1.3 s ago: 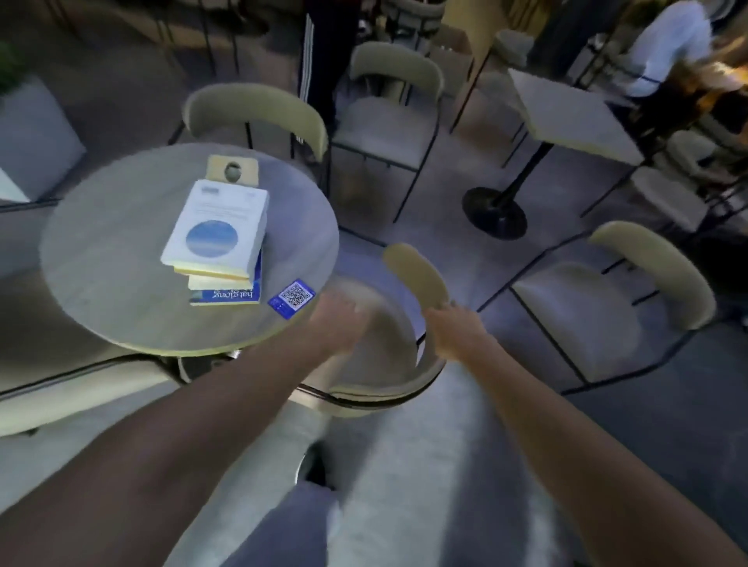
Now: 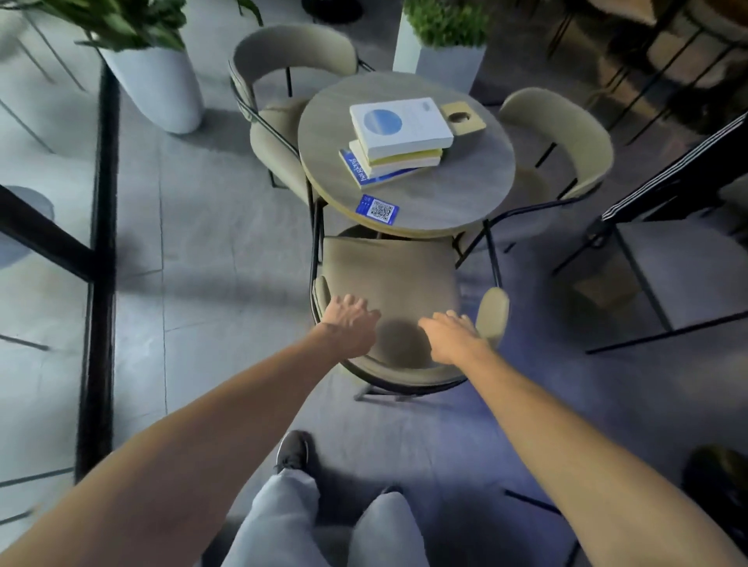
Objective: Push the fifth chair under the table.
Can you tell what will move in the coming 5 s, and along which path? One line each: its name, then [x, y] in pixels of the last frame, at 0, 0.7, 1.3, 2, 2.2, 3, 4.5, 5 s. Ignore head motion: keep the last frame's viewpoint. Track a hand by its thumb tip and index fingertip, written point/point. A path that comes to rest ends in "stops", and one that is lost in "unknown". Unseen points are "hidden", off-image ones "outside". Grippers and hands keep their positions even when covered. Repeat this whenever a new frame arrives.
beige padded armchair with black frame: [395, 306] [405, 320] [393, 328] [387, 340] [386, 340] [388, 340] [427, 294] [427, 294]
left hand: [373, 327]/[372, 315] [370, 372]/[380, 358] [344, 380]/[361, 363] [335, 398]/[349, 381] [337, 396]/[349, 379] [338, 397]/[350, 377] [570, 149]/[563, 144] [575, 94]/[566, 87]
right hand: [441, 343]/[426, 329] [465, 385]/[444, 372] [442, 394]/[418, 388] [433, 411]/[412, 408] [433, 411]/[415, 408] [432, 416]/[417, 408] [611, 170]/[588, 158] [606, 99]/[582, 100]

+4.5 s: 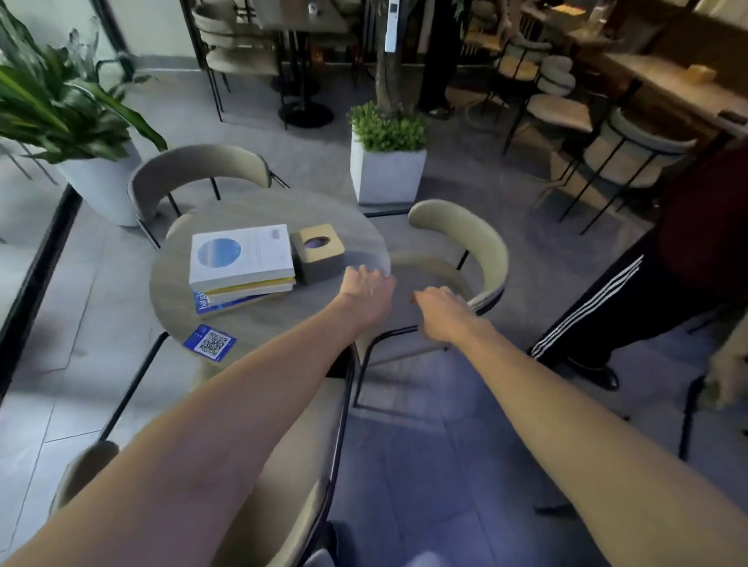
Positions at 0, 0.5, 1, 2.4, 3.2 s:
left hand: [381, 295]/[383, 286] [422, 226]/[418, 217] [409, 194]/[401, 192] [495, 232]/[490, 239] [510, 252]/[499, 254]
right hand: [431, 317]/[415, 299] [459, 228]/[438, 227] [430, 193]/[411, 193] [474, 206]/[467, 218] [477, 218]/[478, 226]

